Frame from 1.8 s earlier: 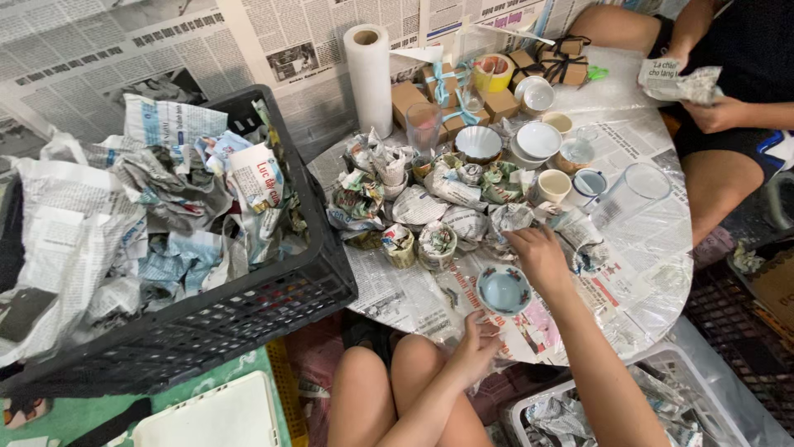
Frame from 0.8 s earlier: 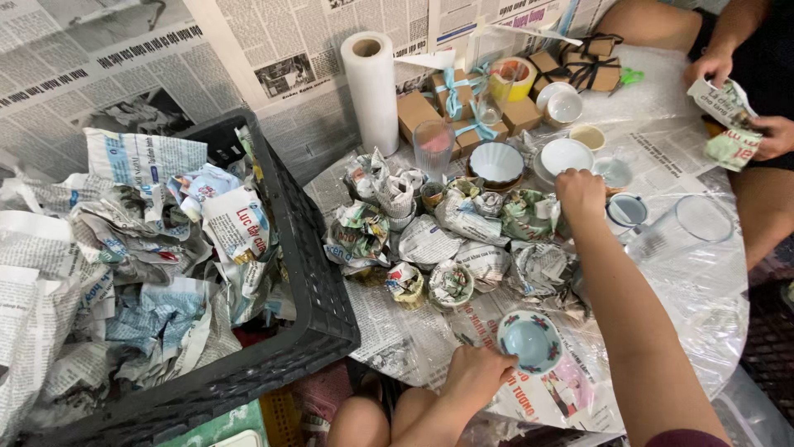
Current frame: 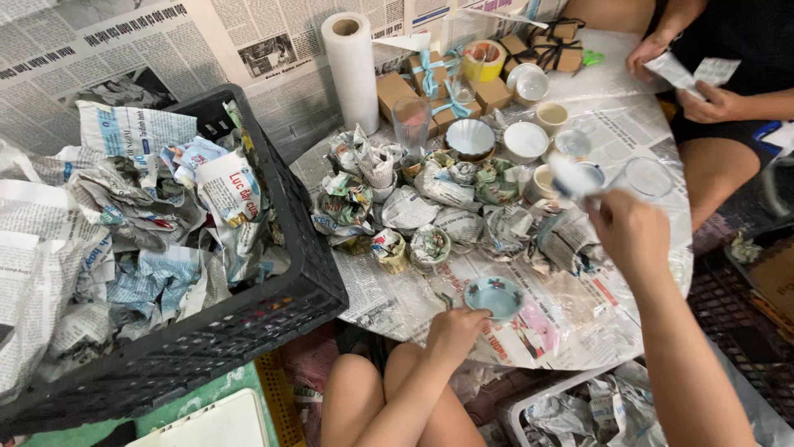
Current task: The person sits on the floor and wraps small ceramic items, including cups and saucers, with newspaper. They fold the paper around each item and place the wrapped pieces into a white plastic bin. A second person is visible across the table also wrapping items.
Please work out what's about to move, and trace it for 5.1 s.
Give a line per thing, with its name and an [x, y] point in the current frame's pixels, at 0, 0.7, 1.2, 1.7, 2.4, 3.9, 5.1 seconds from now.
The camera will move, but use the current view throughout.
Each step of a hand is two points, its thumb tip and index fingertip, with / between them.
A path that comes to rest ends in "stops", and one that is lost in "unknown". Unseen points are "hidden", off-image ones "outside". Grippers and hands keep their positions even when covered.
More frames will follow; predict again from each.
blue floral bowl: [494, 298] [481, 174] [471, 134] [472, 129] [479, 133] stops
small white saucer: [573, 176] [473, 287] stops
large newspaper sheet with blue headlines: hidden hidden hidden hidden hidden outside [424, 446]
left hand: [486, 320]/[489, 314] [481, 198]/[479, 191] [459, 142]/[461, 143] [475, 152]/[476, 144] [515, 359]/[522, 348] outside/[569, 407] outside/[334, 434]
right hand: [587, 209]/[592, 202] [487, 320]/[489, 311] [485, 323]/[488, 313] [487, 318]/[490, 307] [516, 374]/[524, 354] outside/[706, 439] [480, 395]/[484, 388]

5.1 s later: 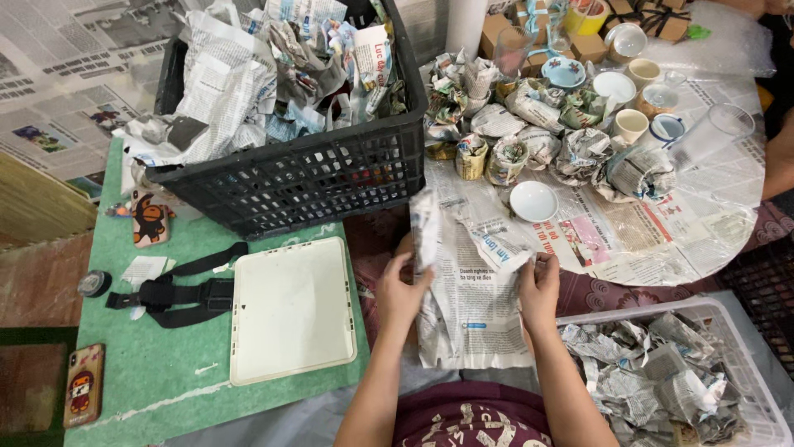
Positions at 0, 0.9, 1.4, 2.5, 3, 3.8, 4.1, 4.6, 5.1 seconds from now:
small white saucer: [533, 201] [533, 201] [533, 201] [463, 276] [466, 274] [450, 287] [444, 293] hidden hidden
large newspaper sheet with blue headlines: [474, 286] [483, 294] [455, 285] [425, 278] [449, 304] [457, 296] [456, 295] [455, 301] [459, 289]
left hand: [429, 272]/[407, 257] [367, 255]/[373, 254] [504, 310]/[492, 259] [494, 308]/[493, 278] [439, 284]/[430, 251] [463, 306]/[464, 281] [408, 289]/[400, 264] [442, 297]/[417, 249] [470, 303]/[455, 270]
right hand: [526, 263]/[530, 260] [563, 275]/[573, 263] [540, 233]/[548, 222] [481, 306]/[479, 298] [482, 295]/[481, 286] [497, 297]/[485, 287] [490, 312]/[471, 297] [502, 320]/[475, 299] [480, 335]/[469, 307]

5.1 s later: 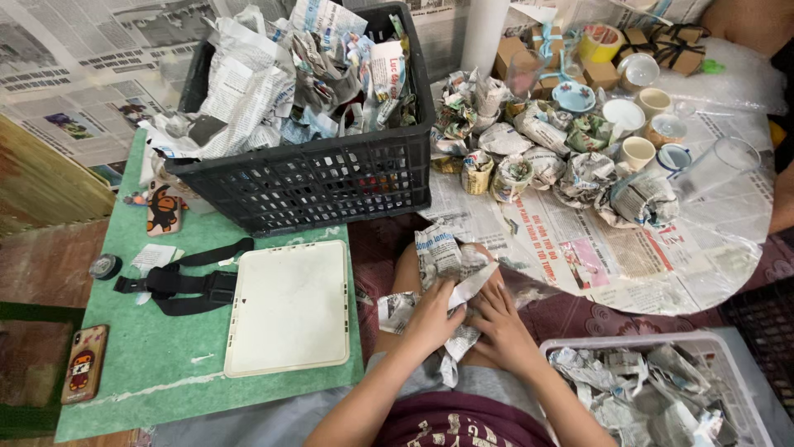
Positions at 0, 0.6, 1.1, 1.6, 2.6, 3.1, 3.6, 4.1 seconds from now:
large newspaper sheet with blue headlines: [454, 296] [450, 286] [439, 280] [446, 273] [451, 296] [447, 296] [446, 295] [459, 291]
left hand: [464, 311]/[452, 277] [445, 304]/[448, 293] [413, 286]/[404, 263] [454, 298]/[456, 279] [453, 281]/[461, 265] [451, 329]/[453, 303] [448, 322]/[446, 299] [458, 288]/[448, 283]
right hand: [472, 343]/[463, 314] [459, 316]/[471, 280] [455, 310]/[457, 299] [457, 312]/[461, 292] [443, 320]/[452, 290] [453, 327]/[465, 286] [455, 317]/[456, 286] [466, 302]/[469, 279]

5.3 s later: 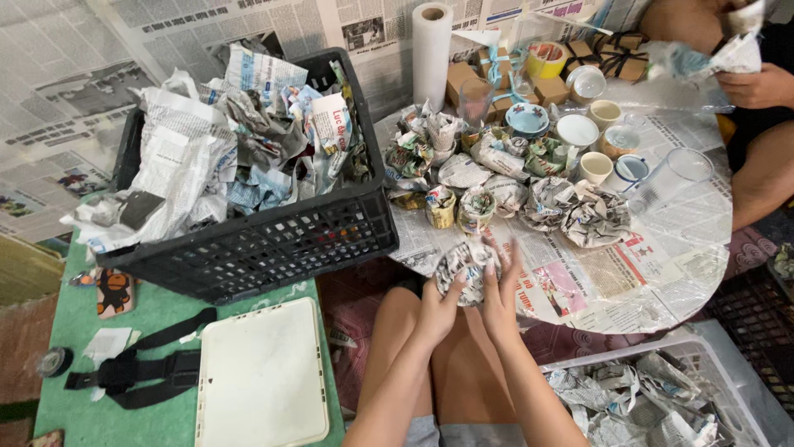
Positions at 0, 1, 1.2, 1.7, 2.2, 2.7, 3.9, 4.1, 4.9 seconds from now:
large newspaper sheet with blue headlines: [468, 271] [605, 232] [599, 222] [589, 208] stops
cream cup with blue pattern: [594, 169] [594, 169] [594, 169] [594, 169] [594, 169] [589, 165] [516, 253] stops
left hand: [462, 274]/[463, 264] [523, 294]/[502, 258] [517, 291]/[500, 258] [516, 275]/[511, 250] [573, 236]/[582, 213] [553, 252]/[558, 238] [495, 251]/[494, 246] [501, 263]/[494, 250] [581, 357]/[589, 352]
right hand: [488, 267]/[507, 242] [614, 246]/[618, 253] [616, 225]/[632, 226] [598, 212]/[598, 202] [587, 219]/[591, 211] [582, 178]/[590, 166] [516, 272]/[517, 259] [515, 286]/[521, 267] [645, 444]/[705, 433]

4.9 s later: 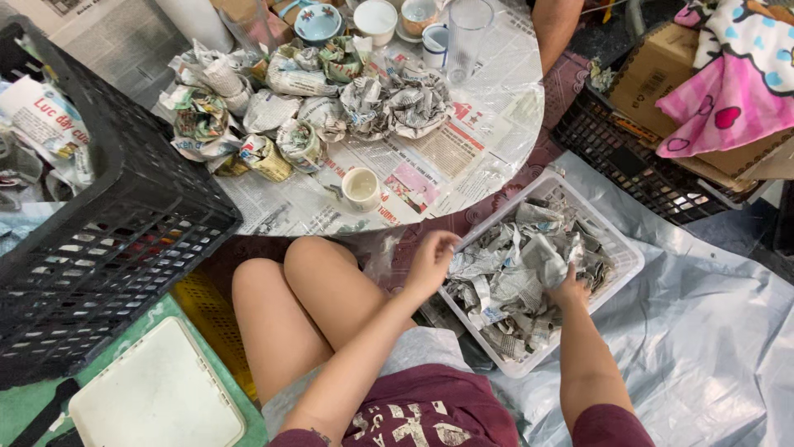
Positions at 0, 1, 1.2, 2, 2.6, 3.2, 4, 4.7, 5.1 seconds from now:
crumpled newspaper scrap: [546, 261] [507, 256] [504, 262] [521, 267] hidden hidden hidden hidden hidden
small newspaper sheet with blue lettering: hidden hidden hidden hidden [510, 247] [328, 290] [275, 311] [274, 306] [278, 322]
left hand: [452, 251]/[456, 243] [483, 285]/[464, 247] [481, 292]/[472, 252] [476, 332]/[481, 318] [489, 257]/[489, 251] [333, 298]/[333, 276] [241, 326]/[219, 319] [235, 334]/[230, 318] [257, 335]/[203, 332]
right hand: [538, 287]/[575, 255] [521, 283]/[527, 265] [515, 289]/[512, 275] [539, 235]/[547, 224] [533, 273]/[540, 269] [371, 276]/[356, 256] [317, 293]/[344, 261] [332, 273]/[323, 272] [327, 265]/[336, 254]

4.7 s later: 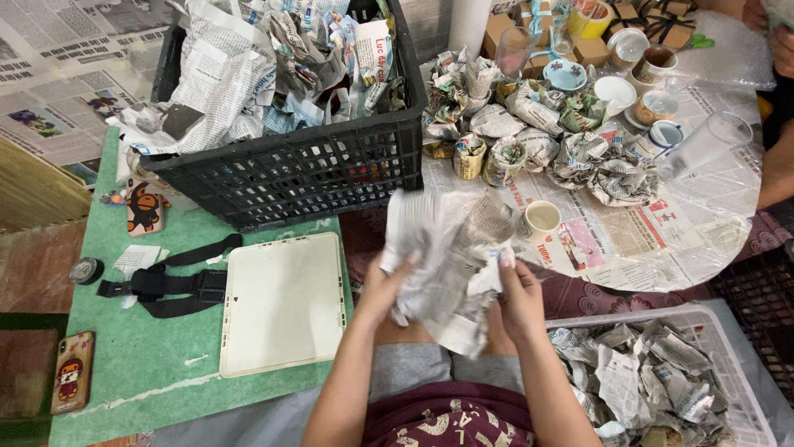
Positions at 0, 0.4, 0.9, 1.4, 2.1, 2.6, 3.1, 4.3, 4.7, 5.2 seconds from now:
cream cup with blue pattern: [540, 220] [540, 220] [539, 221] [536, 241] [457, 251] [450, 258] [449, 263] [451, 265] hidden hidden
small newspaper sheet with blue lettering: [447, 263] [444, 276] [439, 258] [444, 254] [436, 262] [436, 280] [453, 280] stops
left hand: [415, 265]/[411, 252] [434, 274]/[404, 248] [503, 293]/[483, 259] [503, 295]/[491, 271] [462, 301]/[452, 287] [392, 265]/[386, 264] [428, 264]/[431, 258] [446, 295]/[445, 273] [449, 283]/[442, 273] [452, 283]/[444, 274]
right hand: [505, 266]/[494, 261] [498, 258]/[506, 255] [523, 234]/[541, 224] [549, 263]/[554, 240] [466, 265]/[470, 261] [448, 283]/[461, 259] [447, 285]/[468, 245] [456, 291]/[463, 249] [479, 284]/[488, 253] [484, 279]/[486, 263]

